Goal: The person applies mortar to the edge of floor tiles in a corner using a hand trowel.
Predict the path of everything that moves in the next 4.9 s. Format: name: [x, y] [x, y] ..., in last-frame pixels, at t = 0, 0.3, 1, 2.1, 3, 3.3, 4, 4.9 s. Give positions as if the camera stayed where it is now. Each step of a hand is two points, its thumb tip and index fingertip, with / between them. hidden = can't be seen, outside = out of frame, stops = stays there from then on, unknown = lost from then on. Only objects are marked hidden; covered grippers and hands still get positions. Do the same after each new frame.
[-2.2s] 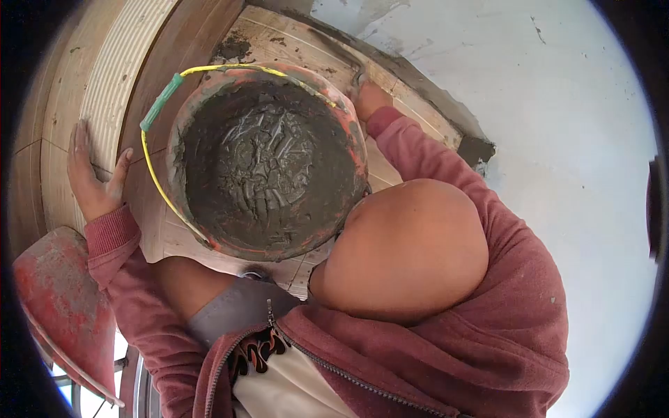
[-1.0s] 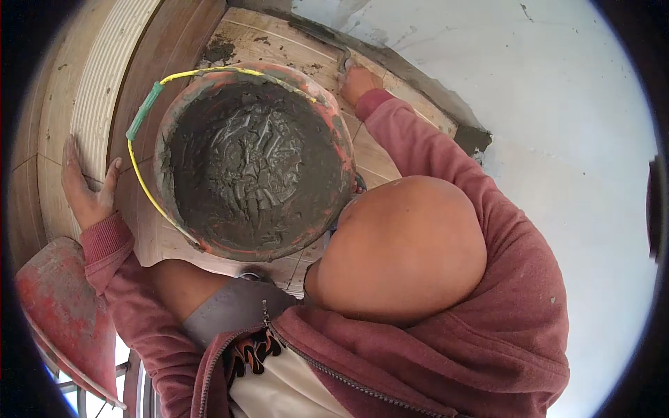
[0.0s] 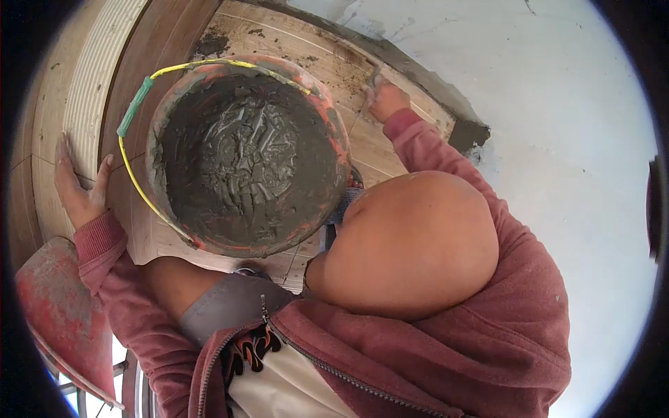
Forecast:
metal trowel with wooden handle: [365, 57] [369, 59] [380, 55] [353, 43] [332, 31] [339, 37] [338, 19] [244, 164]
left hand: [102, 155]/[65, 136] [101, 154]/[63, 135] [102, 153]/[65, 135] [100, 153]/[64, 135] [101, 154]/[63, 136] [101, 155]/[64, 137] [99, 157]/[62, 138] [102, 157]/[54, 148]
right hand: [366, 89]/[377, 86] [373, 93]/[386, 90] [381, 90]/[391, 84] [356, 77]/[369, 75] [338, 68]/[353, 59] [343, 73]/[358, 68] [351, 66]/[356, 64] [322, 161]/[294, 136]

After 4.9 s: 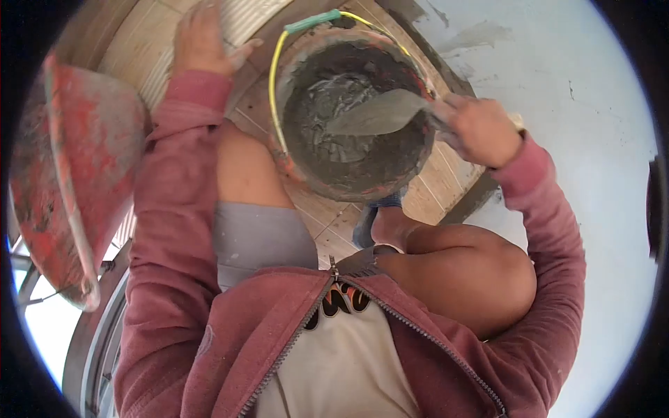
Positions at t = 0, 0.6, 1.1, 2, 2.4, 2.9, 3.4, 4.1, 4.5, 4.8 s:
metal trowel with wooden handle: [392, 111] [349, 141] [368, 148] [450, 97] [452, 85] [453, 94] [453, 100] [458, 92] [454, 88] [451, 84]
right hand: [451, 132]/[440, 110] [387, 126]/[374, 117] [418, 140]/[402, 127] [462, 126]/[468, 114] [450, 117]/[455, 110] [444, 136]/[446, 125] [452, 130]/[457, 128] [454, 122]/[458, 126] [450, 119]/[456, 121] [446, 114]/[453, 114]

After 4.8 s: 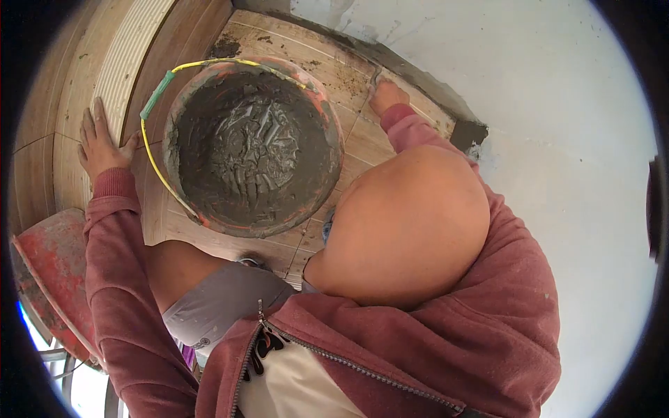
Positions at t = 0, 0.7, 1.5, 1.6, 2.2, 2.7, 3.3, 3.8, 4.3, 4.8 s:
metal trowel with wooden handle: [363, 54] [397, 66] [372, 61] [369, 56] [356, 49] [336, 39] [320, 31] [334, 34] [419, 132] [238, 154]
right hand: [370, 90]/[380, 86] [402, 94]/[409, 94] [379, 88]/[390, 89] [375, 86]/[387, 88] [360, 80]/[372, 79] [345, 75]/[357, 71] [328, 64]/[340, 58] [359, 61]/[359, 65] [456, 148]/[462, 161] [277, 124]/[271, 123]

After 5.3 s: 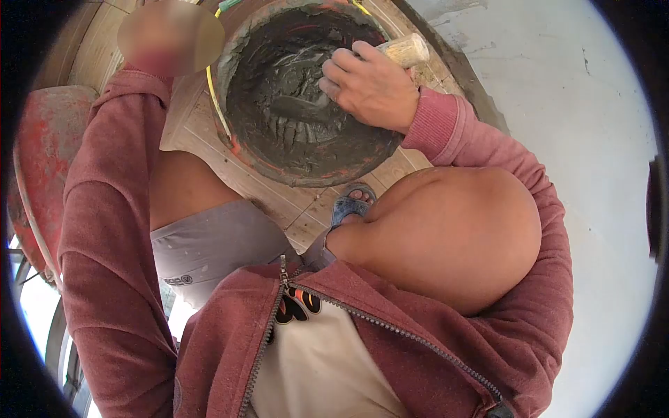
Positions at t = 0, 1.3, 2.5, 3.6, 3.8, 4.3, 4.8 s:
metal trowel with wooden handle: [307, 107] [457, 96] [472, 89] [466, 81] [470, 85] [461, 72] [465, 70]
right hand: [343, 95]/[346, 90] [467, 139]/[470, 124] [459, 125]/[468, 123] [461, 109]/[468, 108] [461, 113]/[468, 112] [452, 107]/[458, 107] [449, 107]/[457, 105]

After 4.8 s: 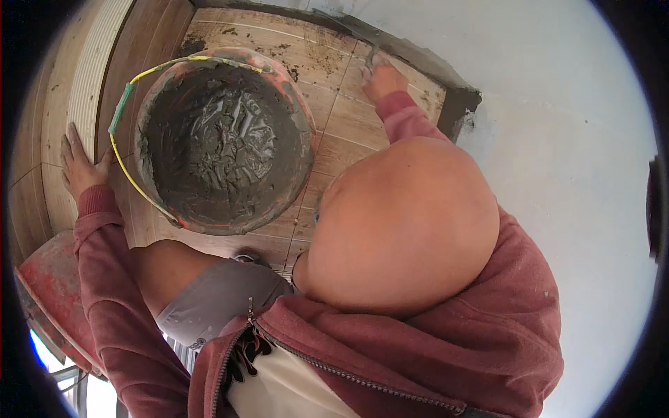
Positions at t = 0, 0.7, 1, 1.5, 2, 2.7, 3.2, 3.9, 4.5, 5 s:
metal trowel with wooden handle: [359, 30] [385, 45] [374, 41] [358, 38] [343, 40] [400, 51] [379, 47] [346, 28] [320, 19] [298, 18]
right hand: [364, 75]/[373, 67] [390, 79]/[401, 75] [380, 76]/[391, 72] [366, 72]/[378, 66] [354, 70]/[364, 62] [408, 80]/[415, 79] [385, 80]/[395, 74] [354, 67]/[359, 58] [332, 58]/[335, 50] [315, 53]/[319, 43]

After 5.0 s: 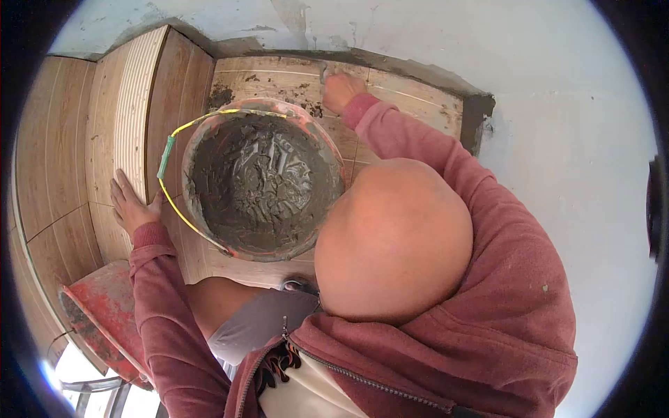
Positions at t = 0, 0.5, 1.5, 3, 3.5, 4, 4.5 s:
metal trowel with wooden handle: [308, 60] [291, 54] [334, 65] [271, 194] [282, 209] [366, 112] [406, 81]
right hand: [331, 90]/[333, 79] [313, 84]/[312, 73] [355, 94]/[359, 87] [281, 186]/[285, 181] [297, 181]/[299, 178] [406, 131]/[404, 119] [423, 105]/[430, 100]

